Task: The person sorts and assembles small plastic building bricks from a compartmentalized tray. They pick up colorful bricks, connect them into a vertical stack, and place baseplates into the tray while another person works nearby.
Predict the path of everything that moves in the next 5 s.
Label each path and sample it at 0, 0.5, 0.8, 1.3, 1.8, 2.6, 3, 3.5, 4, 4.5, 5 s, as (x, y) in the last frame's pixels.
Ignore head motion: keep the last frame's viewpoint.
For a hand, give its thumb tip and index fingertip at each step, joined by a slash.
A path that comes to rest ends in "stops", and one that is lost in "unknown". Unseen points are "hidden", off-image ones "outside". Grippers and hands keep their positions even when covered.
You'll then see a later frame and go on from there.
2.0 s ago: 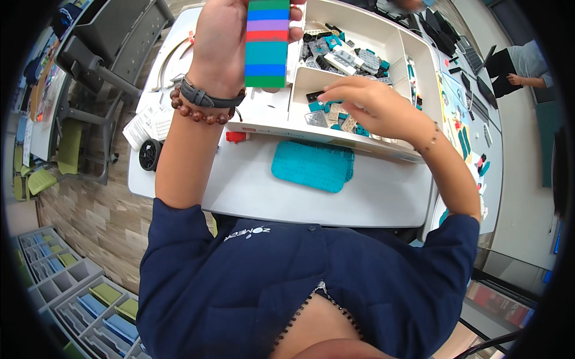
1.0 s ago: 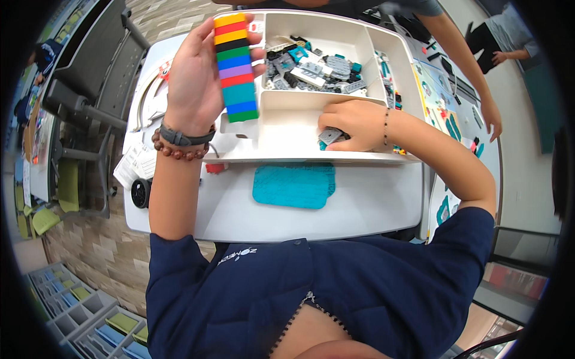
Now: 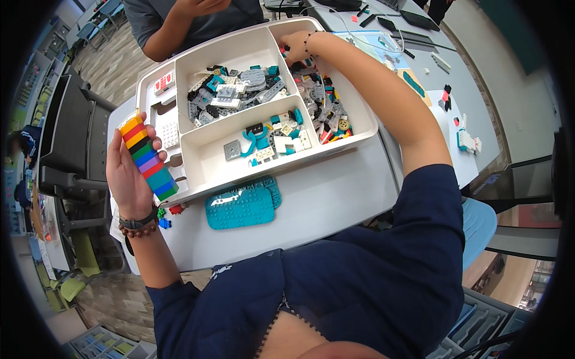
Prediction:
multicolored brick stack: (148, 160) (148, 180) (150, 183) (152, 177) (149, 200) (163, 242) (150, 230) (158, 226) (165, 225) (168, 227) (170, 232)
white cable: (322, 85) (336, 92) (337, 89) (366, 55) (377, 36) (240, 49) (450, 45) (404, 38) hidden hidden hidden
left hand: (119, 131)/(145, 114) (115, 154)/(142, 133) (115, 156)/(143, 134) (119, 150)/(147, 129) (115, 175)/(141, 151) (140, 225)/(154, 211) (121, 212)/(136, 199) (126, 204)/(145, 190) (134, 205)/(148, 191) (143, 203)/(157, 190) (146, 209)/(157, 197)
right hand: (290, 64)/(286, 50) (306, 75)/(301, 65) (311, 49)/(302, 43) outside unknown

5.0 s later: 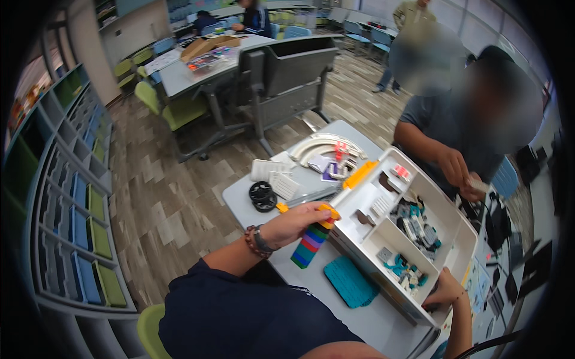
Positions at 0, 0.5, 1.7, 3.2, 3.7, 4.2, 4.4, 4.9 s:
handful of white, pink and black bricks: hidden hidden (450, 267) (390, 241) (383, 249) stops
left hand: (329, 212)/(337, 216) (318, 207)/(327, 213) (319, 208)/(327, 215) (316, 210)/(325, 217) (318, 209)/(326, 216) (324, 211)/(330, 218) (320, 209)/(326, 217) (325, 210)/(330, 218)
right hand: (421, 306)/(426, 272) (413, 301)/(422, 277) (446, 278)/(445, 271) (389, 252)/(386, 243) (425, 257)/(421, 246) (443, 234)/(445, 226) (434, 253)/(438, 243) (412, 303)/(420, 275)

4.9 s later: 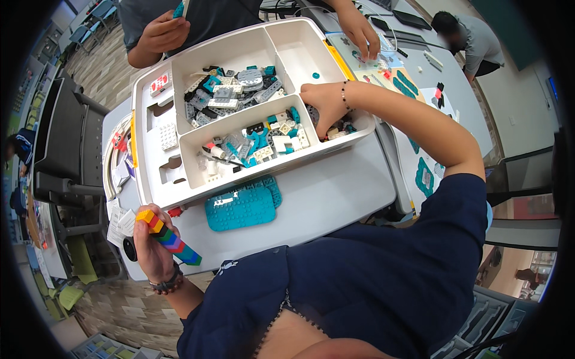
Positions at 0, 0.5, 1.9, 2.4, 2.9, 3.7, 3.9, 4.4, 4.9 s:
multicolored brick stack: (168, 239) (167, 243) (165, 250) (167, 244) (180, 246) (191, 245) stops
handful of black and gray bricks: (320, 117) (316, 110) (225, 156) (219, 155) (219, 155) (219, 155) (219, 155) hidden hidden
handful of mixed gears and bricks: hidden hidden hidden hidden hidden (288, 58) (236, 109) (238, 153) (238, 153)
left hand: (138, 221)/(154, 211) (138, 224)/(152, 213) (136, 234)/(151, 222) (142, 228)/(155, 211) (174, 222)/(177, 214) (191, 221)/(184, 212) (191, 222)/(183, 212) (192, 223)/(184, 215) (187, 227)/(179, 216)
right hand: (322, 138)/(299, 108) (313, 128)/(304, 111) (242, 157)/(216, 152) (317, 116)/(307, 89) (325, 125)/(305, 110) (291, 83)/(273, 69) (245, 129)/(230, 117) (322, 112)/(313, 91) (321, 137)/(305, 113)

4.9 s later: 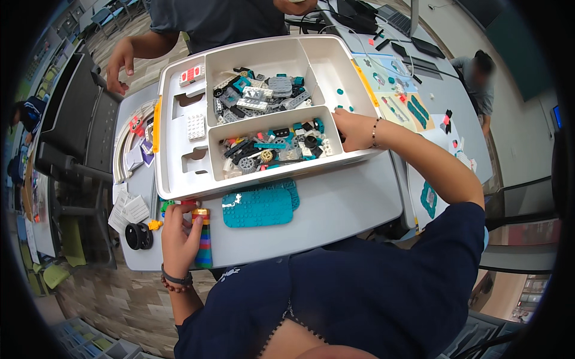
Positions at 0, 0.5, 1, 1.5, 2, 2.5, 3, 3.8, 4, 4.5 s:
handful of small pins and tan gear: hidden hidden hidden hidden hidden hidden hidden (350, 130) (350, 130) (337, 138)
left hand: (199, 219)/(192, 207) (172, 176)/(165, 156) (219, 153)/(215, 136) (337, 78)/(336, 71) (352, 147)/(345, 122) (334, 145)/(336, 135) (337, 139)/(338, 130) (303, 114)/(302, 107) (306, 85)/(301, 81) (274, 104)/(272, 99)
right hand: (339, 148)/(326, 124) (343, 126)/(344, 125) (293, 120)/(282, 116) (414, 135)/(403, 124) (404, 190)/(399, 178) (379, 180)/(375, 174) (379, 178)/(375, 171) (398, 156)/(391, 143) (345, 111)/(337, 91) (334, 152)/(327, 126)

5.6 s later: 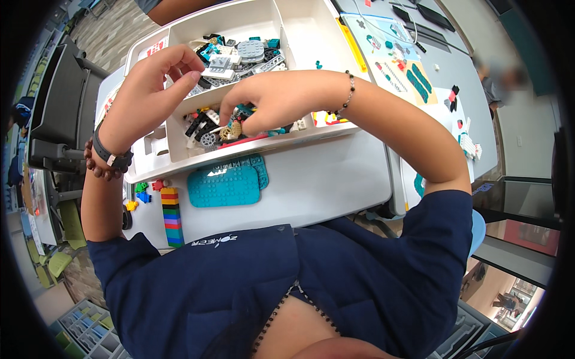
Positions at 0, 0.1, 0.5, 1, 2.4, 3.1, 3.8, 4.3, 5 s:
handful of small colorful pins: hidden (335, 111) (335, 111) (319, 112) (255, 114) hidden hidden hidden hidden
left hand: (197, 79)/(198, 73) (203, 81)/(204, 75) (293, 76)/(297, 69) (304, 80)/(294, 84) (266, 18)/(269, 18) (292, 88)/(299, 84) (425, 87)/(439, 74) (449, 110)/(460, 109) (181, 87)/(200, 67)
right hand: (251, 123)/(233, 122) (268, 99)/(250, 97) (316, 101)/(310, 79) (318, 130)/(339, 121) (281, 89)/(278, 85) (302, 137)/(305, 140) (303, 142)/(299, 143) (309, 132)/(312, 132) (272, 101)/(289, 106)

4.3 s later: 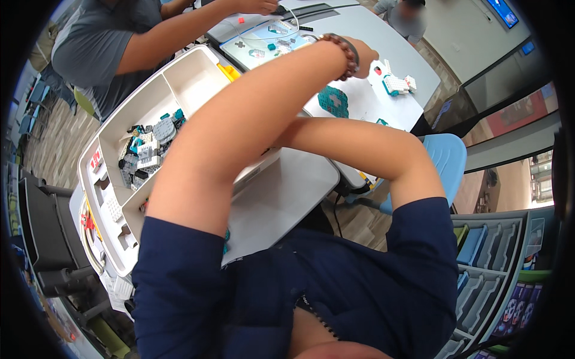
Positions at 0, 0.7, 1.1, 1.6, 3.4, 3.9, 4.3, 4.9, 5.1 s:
left hand: (352, 65)/(365, 56) (117, 192)/(121, 171) (127, 216)/(130, 194) (174, 217)/(179, 195) (199, 226)/(189, 215) (153, 229)/(150, 227) (176, 196)/(170, 193) (208, 277)/(197, 256) (211, 269)/(196, 241)
right hand: (233, 168)/(239, 165) (177, 168)/(196, 162) (179, 168)/(180, 164) (235, 136)/(230, 135) (199, 156)/(218, 154) (196, 181)/(198, 177) (241, 154)/(241, 145) (245, 178)/(252, 172) (252, 172)/(253, 170)

